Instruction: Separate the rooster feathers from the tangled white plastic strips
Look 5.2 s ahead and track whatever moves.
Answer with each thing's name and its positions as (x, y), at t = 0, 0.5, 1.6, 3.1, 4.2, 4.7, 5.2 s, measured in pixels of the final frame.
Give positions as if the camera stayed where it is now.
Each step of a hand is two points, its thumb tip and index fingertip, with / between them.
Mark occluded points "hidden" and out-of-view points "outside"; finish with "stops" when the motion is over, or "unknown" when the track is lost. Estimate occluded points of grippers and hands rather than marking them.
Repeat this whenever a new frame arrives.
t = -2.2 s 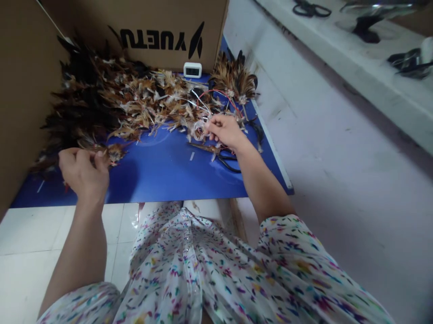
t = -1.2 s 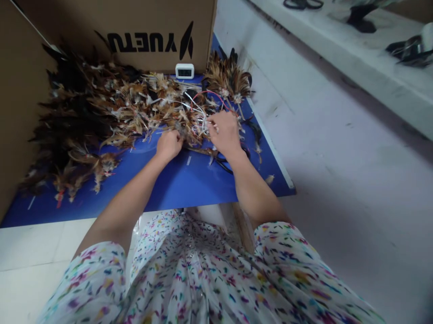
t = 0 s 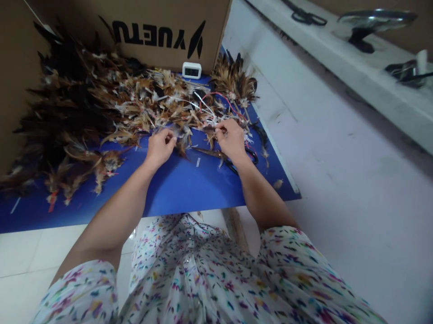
tangled white plastic strips: (222, 121) (222, 121) (222, 121) (222, 121) (222, 121) (222, 121) (214, 140)
brown feather with pale fluffy base: (181, 140) (197, 139) (196, 136) (198, 144) (198, 145) (200, 144) (194, 134)
left hand: (174, 139)/(174, 140) (190, 144)/(193, 132) (185, 142)/(186, 147) (191, 144)/(194, 138) (187, 148)/(190, 147) (188, 148)/(192, 149) (185, 142)/(186, 142)
right hand: (219, 130)/(215, 131) (205, 139)/(207, 139) (210, 136)/(206, 135) (204, 145)/(200, 146) (201, 142)/(197, 147) (200, 142)/(198, 147) (211, 131)/(207, 133)

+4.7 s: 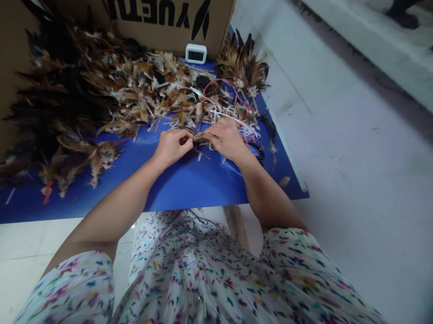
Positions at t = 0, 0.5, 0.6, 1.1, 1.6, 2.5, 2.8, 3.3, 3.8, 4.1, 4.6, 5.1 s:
tangled white plastic strips: (235, 121) (218, 131) (217, 129) (234, 121) (234, 121) (221, 127) (224, 123) (236, 126) stops
brown feather with pale fluffy base: (202, 137) (196, 125) (196, 125) (195, 137) (202, 132) (229, 108) (237, 99) (211, 115) (196, 124) (131, 116) (114, 145) (114, 145)
left hand: (189, 141)/(193, 142) (186, 134)/(187, 133) (187, 133)/(187, 134) (189, 137)/(189, 136) (182, 137)/(185, 135) (188, 132)/(190, 129) (199, 132)/(204, 123) (211, 119)/(210, 111) (182, 129)/(182, 136) (123, 124)/(123, 135) (104, 146)/(88, 123) (174, 136)/(170, 126)
right hand: (202, 134)/(200, 139) (214, 122)/(210, 124) (218, 119)/(215, 122) (201, 138)/(198, 140) (206, 134)/(203, 137) (228, 111)/(226, 106) (239, 107)/(234, 100) (220, 120)/(209, 118) (207, 126)/(200, 120) (197, 141)/(198, 139) (193, 140)/(191, 140) (193, 129)/(192, 133)

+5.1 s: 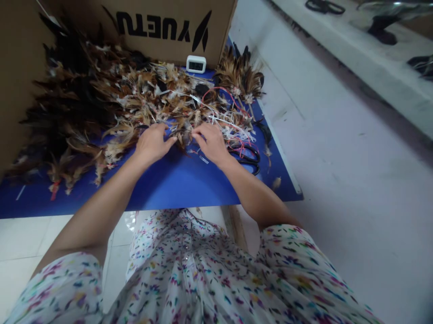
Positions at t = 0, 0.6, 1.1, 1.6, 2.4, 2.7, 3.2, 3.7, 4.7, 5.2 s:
tangled white plastic strips: (232, 131) (217, 128) (230, 129) stops
gray-brown rooster feather: hidden (180, 124) (183, 127) (187, 128) (189, 130) (188, 129) (179, 123) (163, 109) (180, 120) (185, 122)
left hand: (174, 139)/(170, 130) (172, 133)/(171, 137) (180, 131)/(177, 140) (182, 135)/(179, 137) (179, 138)/(180, 142) (177, 134)/(177, 138) (170, 123)/(164, 130) (161, 117)/(159, 124) (169, 126)/(169, 129) (174, 129)/(174, 131)
right hand: (192, 132)/(191, 137) (223, 118)/(218, 119) (192, 134)/(190, 133) (181, 129)/(188, 134) (183, 130)/(190, 132) (182, 131)/(190, 129) (190, 132)/(194, 127) (191, 133)/(188, 130) (185, 133)/(181, 134) (188, 134)/(185, 134)

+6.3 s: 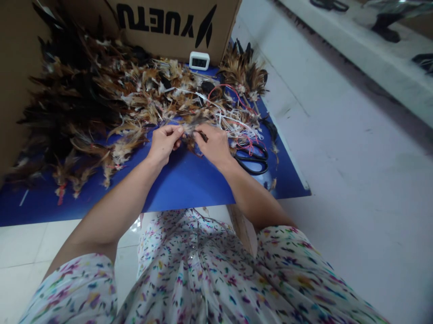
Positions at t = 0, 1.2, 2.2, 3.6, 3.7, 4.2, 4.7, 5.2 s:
gray-brown rooster feather: (194, 121) (196, 120) (195, 124) (178, 109) (182, 113) (183, 115) (180, 112) (190, 116)
left hand: (186, 128)/(184, 133) (195, 135)/(189, 138) (193, 137)/(187, 139) (179, 123)/(176, 127) (181, 125)/(177, 128) (181, 126)/(176, 130) (183, 121)/(175, 126) (190, 127)/(182, 132)
right hand: (195, 132)/(192, 133) (192, 130)/(191, 133) (194, 130)/(192, 124) (194, 142)/(197, 142) (194, 141)/(197, 137) (197, 134)/(198, 131) (184, 134)/(186, 135) (188, 129)/(191, 134)

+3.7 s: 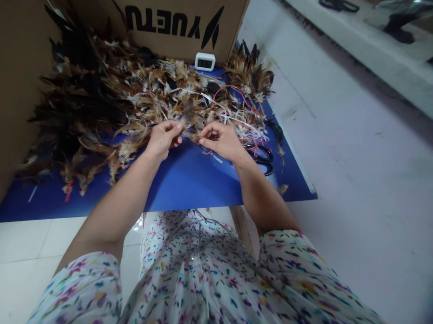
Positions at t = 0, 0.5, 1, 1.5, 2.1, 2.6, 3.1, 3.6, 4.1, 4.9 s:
gray-brown rooster feather: (188, 113) (188, 116) (186, 112) (196, 116) stops
left hand: (186, 125)/(182, 128) (187, 126)/(181, 130) (189, 121)/(181, 126) (195, 127)/(187, 132) (195, 128)/(189, 134) (196, 129)/(190, 134) (198, 130)/(192, 133) (198, 129)/(191, 134) (193, 129)/(189, 133) (197, 128)/(191, 134)
right hand: (200, 141)/(202, 138) (203, 134)/(204, 131) (190, 134)/(192, 135) (193, 130)/(196, 134) (190, 131)/(195, 134) (189, 131)/(195, 135) (187, 125)/(200, 135) (186, 127)/(199, 134) (188, 134)/(195, 133) (193, 133)/(196, 133)

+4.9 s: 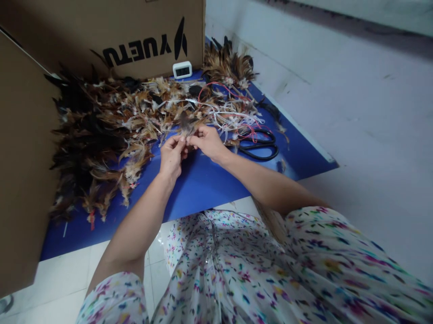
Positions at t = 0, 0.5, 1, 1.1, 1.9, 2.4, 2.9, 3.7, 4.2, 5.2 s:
gray-brown rooster feather: (185, 123) (183, 122) (185, 123) (186, 122) (188, 124) (189, 124) (190, 127) (153, 114) (159, 116) (179, 120)
slender brown feather: hidden hidden hidden hidden hidden hidden hidden (193, 141) (191, 146) (194, 119)
left hand: (188, 133)/(184, 140) (188, 133)/(184, 140) (192, 135)/(189, 141) (194, 136)/(190, 143) (196, 139)/(191, 145) (198, 140)/(192, 146) (198, 142)/(194, 147) (166, 124)/(164, 130) (170, 126)/(168, 132) (187, 135)/(181, 140)
right hand: (186, 140)/(189, 139) (185, 127)/(197, 136) (192, 125)/(198, 128) (191, 126)/(200, 129) (193, 128)/(198, 129) (192, 135)/(198, 135) (191, 138)/(195, 137) (209, 143)/(200, 144) (193, 152)/(188, 147) (196, 115)/(204, 122)

